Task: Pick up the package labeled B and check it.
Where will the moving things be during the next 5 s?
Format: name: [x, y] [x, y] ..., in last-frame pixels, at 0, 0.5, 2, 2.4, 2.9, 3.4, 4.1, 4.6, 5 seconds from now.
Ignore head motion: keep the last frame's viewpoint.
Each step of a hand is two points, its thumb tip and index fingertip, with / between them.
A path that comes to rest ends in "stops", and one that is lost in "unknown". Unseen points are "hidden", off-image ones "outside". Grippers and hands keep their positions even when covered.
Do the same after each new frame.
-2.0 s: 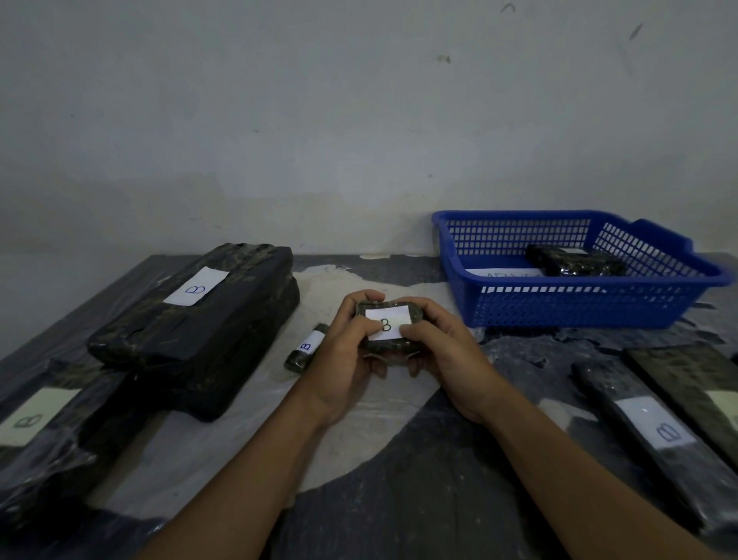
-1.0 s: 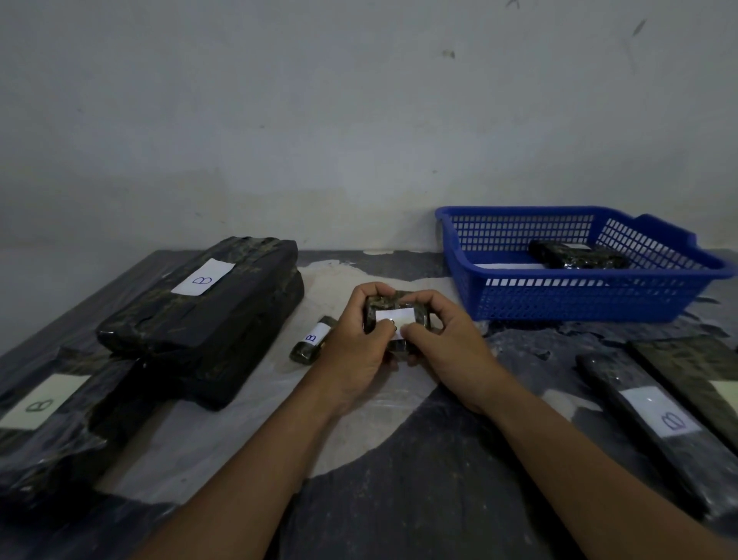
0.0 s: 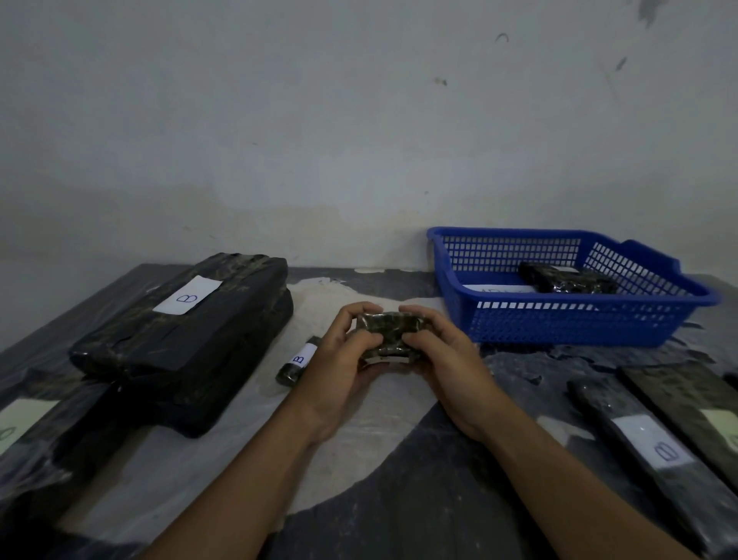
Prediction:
small dark wrapped package labeled B: [391, 336] [392, 339] [392, 341] [391, 342] [392, 340] [390, 337] [394, 341] [390, 334] [393, 321]
left hand: [377, 339]/[386, 317] [378, 339]/[393, 323] [381, 334]/[382, 320] [381, 334]/[381, 321] [390, 340]/[383, 310] [380, 334]/[385, 313] [380, 334]/[386, 319] [375, 324]/[379, 308] [368, 320]/[364, 288]
right hand: [406, 337]/[396, 314] [405, 341]/[396, 328] [408, 337]/[393, 318] [404, 341]/[391, 319] [404, 349]/[404, 305] [404, 333]/[389, 318] [403, 332]/[390, 323] [405, 326]/[393, 314] [414, 318]/[396, 307]

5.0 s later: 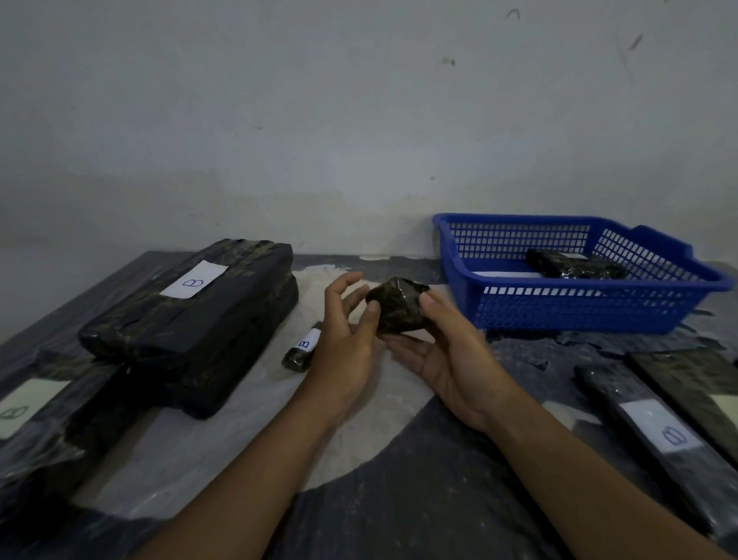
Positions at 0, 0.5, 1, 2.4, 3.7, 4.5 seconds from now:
small dark wrapped package labeled B: [399, 306] [396, 315] [396, 328] [407, 308] [397, 322] [381, 308]
left hand: [373, 305]/[370, 272] [390, 317]/[398, 281] [386, 328]/[406, 301] [385, 305]/[377, 279] [392, 308]/[393, 295] [368, 288]/[386, 298]
right hand: [420, 302]/[402, 292] [407, 326]/[399, 297] [399, 337]/[396, 303] [413, 314]/[408, 296] [403, 316]/[390, 303] [385, 338]/[395, 302]

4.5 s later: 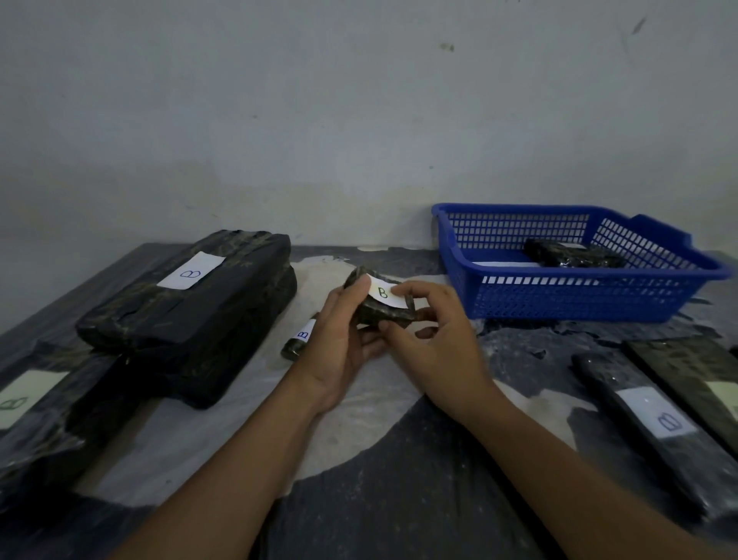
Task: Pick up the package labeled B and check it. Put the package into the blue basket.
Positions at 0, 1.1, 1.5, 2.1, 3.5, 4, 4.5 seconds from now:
small dark wrapped package labeled B: [379, 298] [487, 226] [464, 239] [465, 236] [466, 242] stops
medium black wrapped package with yellowish B label: [46, 418] [46, 418] [46, 418] [46, 418] outside [426, 307] [389, 303]
left hand: [367, 278]/[385, 288] [426, 344]/[429, 313] [430, 342]/[433, 313] [421, 340]/[429, 317] [33, 448]/outside [435, 373]/[406, 256] [374, 313]/[339, 277]
right hand: [383, 328]/[394, 292] [489, 235]/[510, 224] [461, 262]/[476, 241] [478, 217]/[487, 199] [394, 371]/[405, 346] [479, 307]/[460, 291] [424, 296]/[427, 277]

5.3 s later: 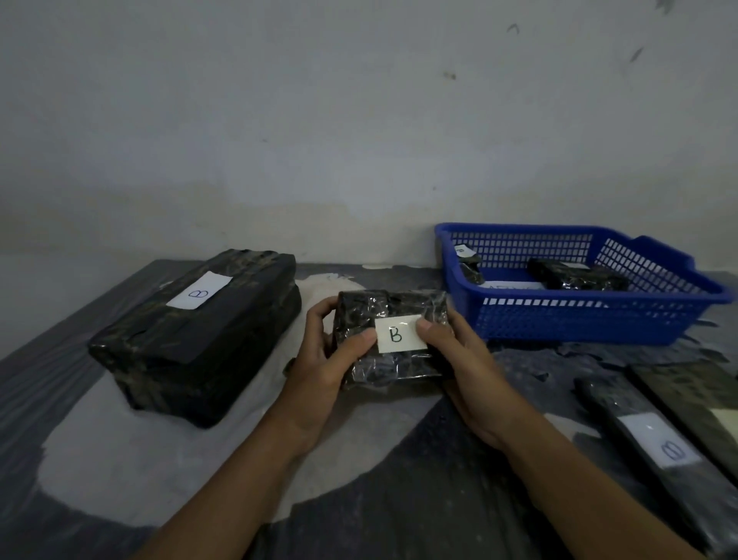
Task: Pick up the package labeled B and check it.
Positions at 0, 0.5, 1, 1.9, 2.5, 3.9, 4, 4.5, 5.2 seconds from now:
left hand: [380, 338]/[355, 302] [376, 345]/[362, 310] [371, 347]/[361, 311] [374, 344]/[372, 320] [376, 361]/[369, 320] [374, 331]/[376, 323] [378, 326]/[379, 325] [377, 330]/[378, 324] [381, 349]/[373, 324]
right hand: [411, 328]/[415, 309] [406, 340]/[411, 311] [405, 341]/[417, 306] [412, 336]/[406, 317] [403, 361]/[409, 321] [416, 327]/[408, 317] [418, 325]/[407, 317] [415, 332]/[409, 318] [410, 341]/[408, 323]

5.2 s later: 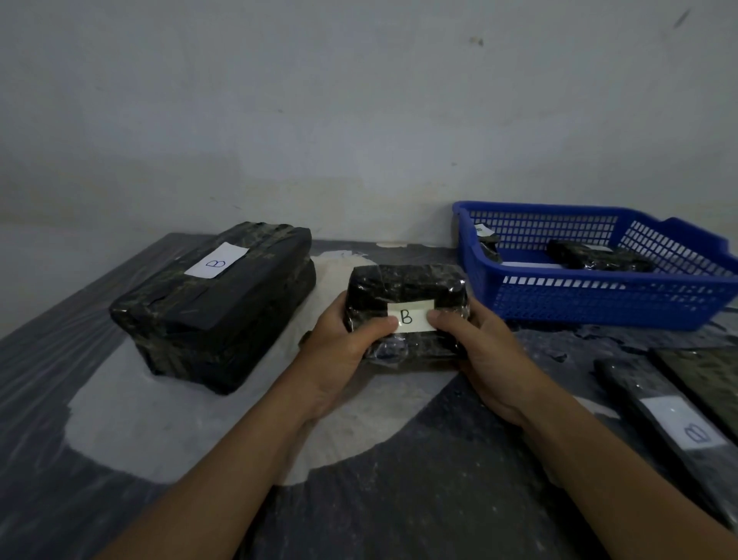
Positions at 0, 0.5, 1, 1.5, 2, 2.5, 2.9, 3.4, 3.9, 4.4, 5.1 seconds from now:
medium black wrapped package with yellowish B label: [408, 314] [406, 323] [391, 295] [416, 280] [418, 282] [408, 306] [405, 310] [406, 311] [377, 286] [434, 270] [399, 304]
left hand: [399, 323]/[389, 300] [389, 325]/[386, 304] [376, 307]/[367, 287] [398, 306]/[357, 273] [387, 310]/[381, 271] [406, 324]/[383, 269] [400, 330]/[384, 274] [408, 345]/[387, 273] [375, 306]/[368, 267] [369, 292]/[365, 264] [388, 314]/[375, 263]
right hand: [427, 318]/[425, 300] [427, 319]/[423, 295] [449, 294]/[424, 293] [441, 305]/[440, 287] [444, 298]/[447, 271] [415, 318]/[421, 295] [411, 319]/[418, 293] [415, 334]/[415, 293] [444, 292]/[426, 284] [429, 304]/[479, 244] [403, 328]/[415, 283]

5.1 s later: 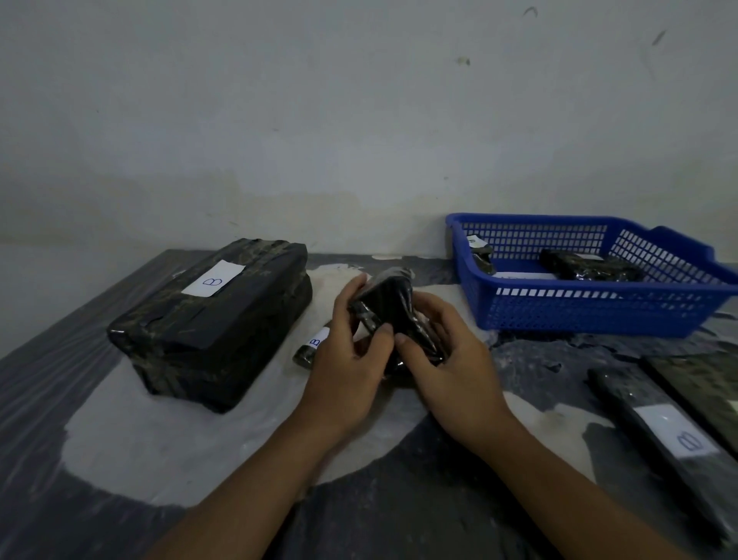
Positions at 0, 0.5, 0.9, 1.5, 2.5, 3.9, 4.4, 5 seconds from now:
medium black wrapped package with yellowish B label: [394, 319] [388, 322] [370, 307] [393, 308] [408, 322] [410, 321] [407, 327] [407, 327]
left hand: [383, 328]/[370, 278] [373, 327]/[368, 285] [352, 307]/[353, 283] [339, 293]/[368, 294] [387, 331]/[369, 292] [388, 319]/[383, 317] [382, 332]/[383, 317] [377, 329]/[380, 316]
right hand: [399, 342]/[409, 297] [395, 355]/[407, 303] [420, 319]/[432, 284] [431, 310]/[439, 282] [419, 328]/[432, 295] [433, 315]/[423, 304] [414, 337]/[421, 307] [412, 336]/[421, 307]

